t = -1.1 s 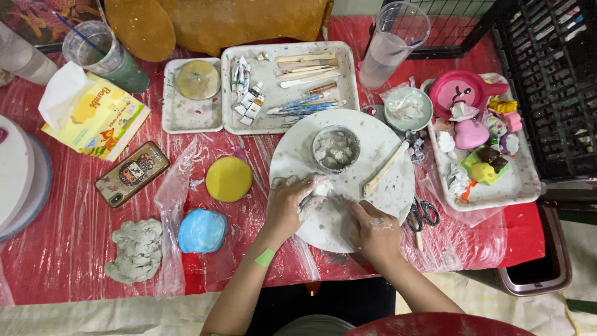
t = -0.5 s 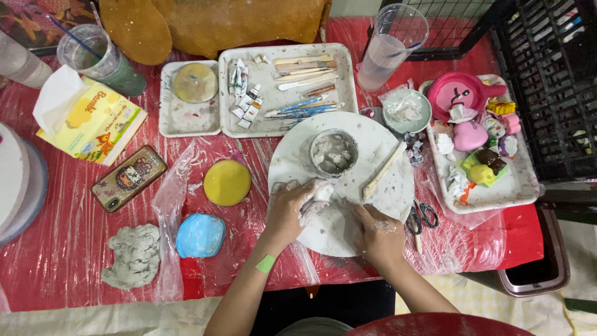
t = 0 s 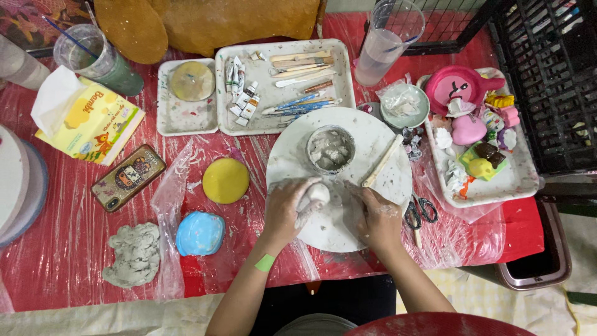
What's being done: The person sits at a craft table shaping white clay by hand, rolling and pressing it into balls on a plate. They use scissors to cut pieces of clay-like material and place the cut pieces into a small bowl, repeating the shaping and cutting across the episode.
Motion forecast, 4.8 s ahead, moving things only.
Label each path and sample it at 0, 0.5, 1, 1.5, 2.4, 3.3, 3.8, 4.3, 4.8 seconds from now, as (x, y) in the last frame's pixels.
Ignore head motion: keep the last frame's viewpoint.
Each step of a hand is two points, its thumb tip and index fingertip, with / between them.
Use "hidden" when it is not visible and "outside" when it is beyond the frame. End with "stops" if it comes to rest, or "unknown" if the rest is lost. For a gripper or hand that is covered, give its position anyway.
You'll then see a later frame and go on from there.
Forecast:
white clay piece: (317, 194) (301, 194) (315, 200) (315, 194) (320, 198) (321, 196) (302, 191) (297, 203) (305, 182)
left hand: (323, 201)/(318, 180) (312, 202)/(300, 182) (319, 215)/(317, 193) (325, 209)/(315, 183) (325, 208)/(317, 190) (322, 209)/(315, 191) (302, 203)/(284, 184) (305, 211)/(291, 191) (314, 192)/(297, 162)
right hand: (355, 199)/(349, 185) (362, 199)/(361, 185) (353, 204)/(350, 189) (344, 210)/(337, 194) (368, 215)/(361, 200) (349, 218)/(340, 193) (397, 212)/(398, 200) (425, 219)/(442, 201) (411, 220)/(428, 197)

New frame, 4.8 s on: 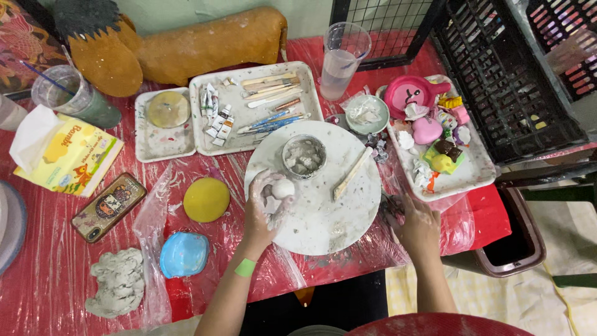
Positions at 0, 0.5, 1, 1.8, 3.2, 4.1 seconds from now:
white clay piece: (282, 189) (267, 193) (277, 195) (294, 157) (296, 152) (292, 148)
black-handled scissors: (390, 207) (417, 220) (346, 231) (301, 194) (298, 184) (293, 187)
left hand: (291, 197)/(273, 171) (279, 200)/(267, 167) (281, 208)/(274, 183) (303, 171)/(294, 148) (296, 161)/(293, 141) (291, 153)/(290, 139)
right hand: (388, 217)/(400, 193) (422, 234)/(423, 214) (365, 252)/(349, 252) (300, 206)/(294, 212) (319, 183)/(281, 199) (307, 186)/(282, 203)

